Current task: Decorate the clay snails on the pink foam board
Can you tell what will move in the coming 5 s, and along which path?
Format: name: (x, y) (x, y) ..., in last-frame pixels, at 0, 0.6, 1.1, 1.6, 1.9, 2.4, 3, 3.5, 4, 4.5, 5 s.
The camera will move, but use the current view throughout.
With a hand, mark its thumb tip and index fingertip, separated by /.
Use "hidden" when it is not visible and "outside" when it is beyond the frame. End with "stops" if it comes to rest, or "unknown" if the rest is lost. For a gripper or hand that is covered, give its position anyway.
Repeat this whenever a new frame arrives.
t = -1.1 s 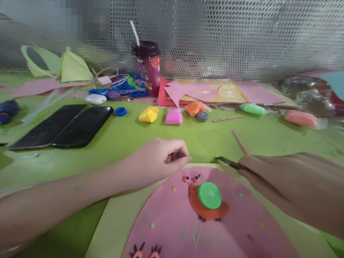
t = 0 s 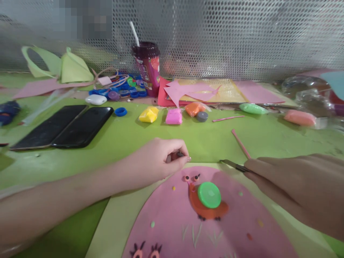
tiny black clay piece: (220, 161) (220, 161) (220, 161) (220, 159) (220, 157) (220, 155) (219, 156) (205, 162) (204, 157) (209, 158) (209, 157)
left hand: (189, 158)/(184, 165) (189, 159)/(184, 165) (186, 152)/(192, 156) (188, 152)/(193, 152) (187, 151)/(193, 152) (187, 151)/(193, 152) (188, 152)/(195, 153) (200, 169)/(205, 173) (201, 161)/(204, 169) (191, 143)/(194, 148) (193, 147)/(195, 153)

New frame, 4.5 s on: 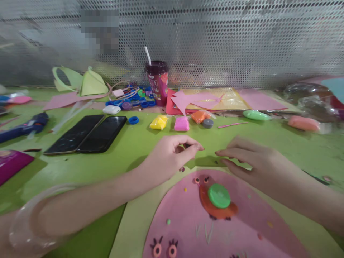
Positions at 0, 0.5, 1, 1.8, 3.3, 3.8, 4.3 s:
left hand: (200, 148)/(202, 152) (201, 152)/(203, 158) (201, 154)/(204, 159) (204, 162)/(209, 165) (211, 165)/(215, 176) (210, 167)/(212, 174) (210, 164)/(213, 169)
right hand: (226, 156)/(218, 158) (221, 160)/(221, 166) (222, 155)/(219, 161) (223, 159)/(219, 163) (224, 165)/(218, 170) (229, 163)/(223, 171) (227, 162)/(224, 166)

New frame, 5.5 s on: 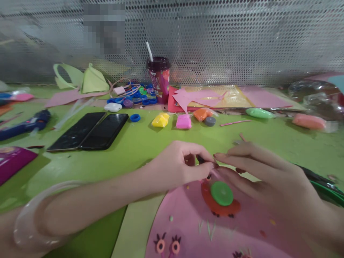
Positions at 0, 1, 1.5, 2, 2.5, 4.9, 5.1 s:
tiny black clay piece: (214, 161) (218, 166) (216, 165) (215, 163) (218, 163) (226, 154) (214, 166)
left hand: (212, 167)/(213, 172) (213, 171)/(214, 177) (216, 171)/(214, 176) (214, 169)/(216, 174) (212, 169)/(215, 172) (203, 163)/(203, 169) (204, 163)/(203, 168)
right hand: (229, 164)/(218, 166) (226, 169)/(224, 171) (225, 168)/(222, 168) (241, 171)/(219, 171) (227, 168)/(224, 169) (238, 159)/(233, 162) (232, 170)/(227, 174)

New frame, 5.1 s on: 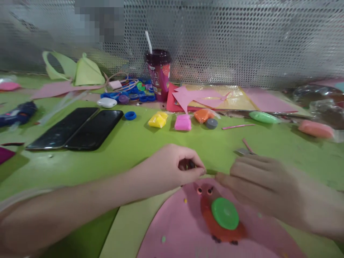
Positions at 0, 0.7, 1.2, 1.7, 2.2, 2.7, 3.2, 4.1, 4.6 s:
tiny black clay piece: (216, 176) (205, 180) (205, 181) (206, 182) (206, 182) (207, 182) (212, 189) stops
left hand: (204, 171)/(203, 177) (202, 164)/(202, 171) (202, 166)/(201, 172) (201, 166)/(201, 172) (200, 166)/(201, 172) (203, 167)/(200, 174) (210, 170)/(206, 178) (214, 162)/(205, 170) (214, 163)/(205, 171)
right hand: (237, 183)/(229, 185) (228, 183)/(208, 183) (225, 185)/(206, 186) (225, 187)/(215, 192) (228, 190)/(226, 202) (229, 189)/(229, 200) (223, 170)/(213, 165) (233, 154)/(227, 160) (254, 168)/(228, 167)

